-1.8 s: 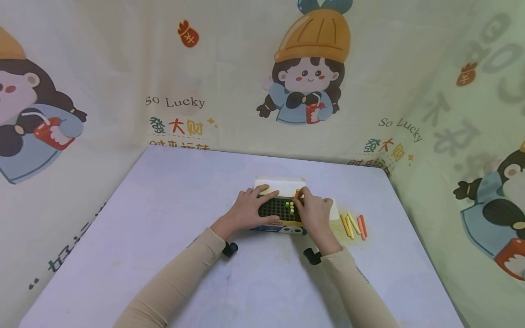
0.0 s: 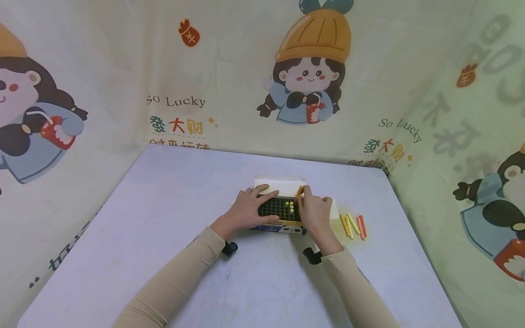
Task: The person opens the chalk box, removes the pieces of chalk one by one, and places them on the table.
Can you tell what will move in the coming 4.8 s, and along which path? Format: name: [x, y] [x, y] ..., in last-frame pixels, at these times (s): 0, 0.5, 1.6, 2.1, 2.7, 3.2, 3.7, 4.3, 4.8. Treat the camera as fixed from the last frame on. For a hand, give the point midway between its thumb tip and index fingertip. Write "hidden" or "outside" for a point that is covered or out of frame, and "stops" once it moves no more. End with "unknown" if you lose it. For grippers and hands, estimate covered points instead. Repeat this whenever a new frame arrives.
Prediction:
orange chalk stick: [299, 191] [301, 189] [311, 188] [318, 186] [321, 186] [324, 188] [327, 192] [334, 194] [341, 195]
right hand: [299, 197] [299, 195] [309, 190] [317, 189] [321, 190] [324, 190] [329, 193] [336, 195] [344, 195]

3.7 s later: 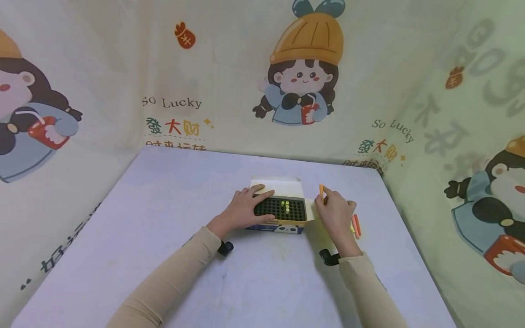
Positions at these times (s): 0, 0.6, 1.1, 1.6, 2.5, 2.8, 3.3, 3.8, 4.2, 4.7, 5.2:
orange chalk stick: [322, 191] [328, 193] [335, 194] [339, 199] [337, 214] [338, 218] [338, 219] [338, 219] [339, 222] stops
right hand: [323, 192] [330, 194] [338, 194] [342, 199] [342, 216] [342, 220] [343, 222] [342, 218] [342, 212] [340, 203] [335, 194]

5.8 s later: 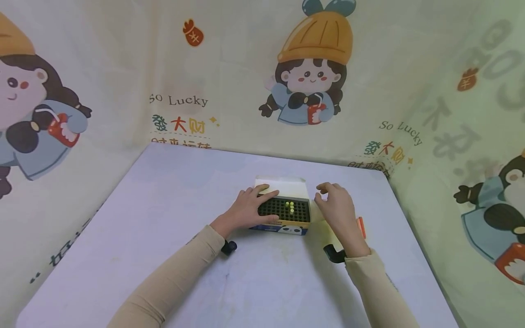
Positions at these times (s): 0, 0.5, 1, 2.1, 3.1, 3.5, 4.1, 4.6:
right hand: [319, 193] [304, 199] [293, 207] stops

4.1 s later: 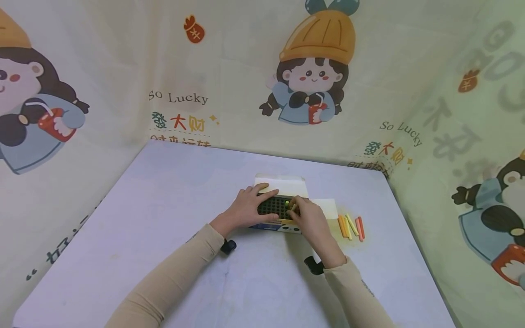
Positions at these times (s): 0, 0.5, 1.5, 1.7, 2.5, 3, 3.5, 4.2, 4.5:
yellow chalk stick: [293, 207] [294, 206] [297, 199] [299, 197] [304, 194] [310, 191] [318, 192] [328, 195] [333, 198]
right hand: [290, 210] [293, 209] [297, 198] [298, 195] [305, 188] [311, 186] [317, 188] [329, 193] [334, 195]

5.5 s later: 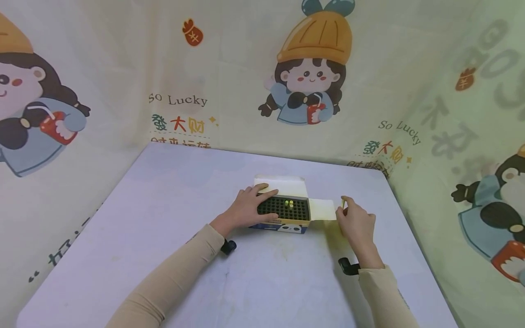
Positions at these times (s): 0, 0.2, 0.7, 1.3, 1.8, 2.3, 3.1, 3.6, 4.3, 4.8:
yellow chalk stick: [343, 205] [342, 207] [339, 216] [337, 221] [337, 221] [340, 228] stops
right hand: [344, 202] [343, 204] [340, 215] [339, 221] [340, 222] [341, 211] [338, 190] [314, 192] [290, 206] [290, 207]

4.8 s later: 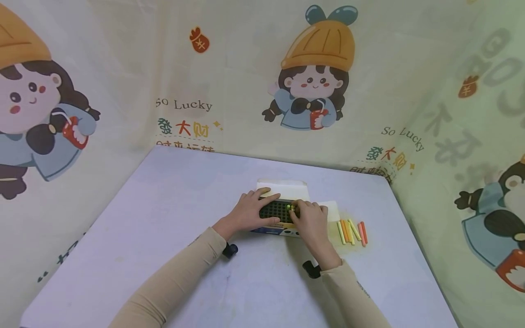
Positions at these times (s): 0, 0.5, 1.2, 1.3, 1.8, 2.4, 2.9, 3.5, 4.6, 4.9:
yellow chalk stick: [293, 208] [293, 207] [296, 201] [297, 200] [297, 199] [296, 201] [301, 199] [309, 196] [325, 197] [329, 198]
right hand: [292, 210] [292, 209] [297, 201] [297, 200] [298, 197] [295, 202] [299, 196] [307, 193] [325, 196] [329, 198]

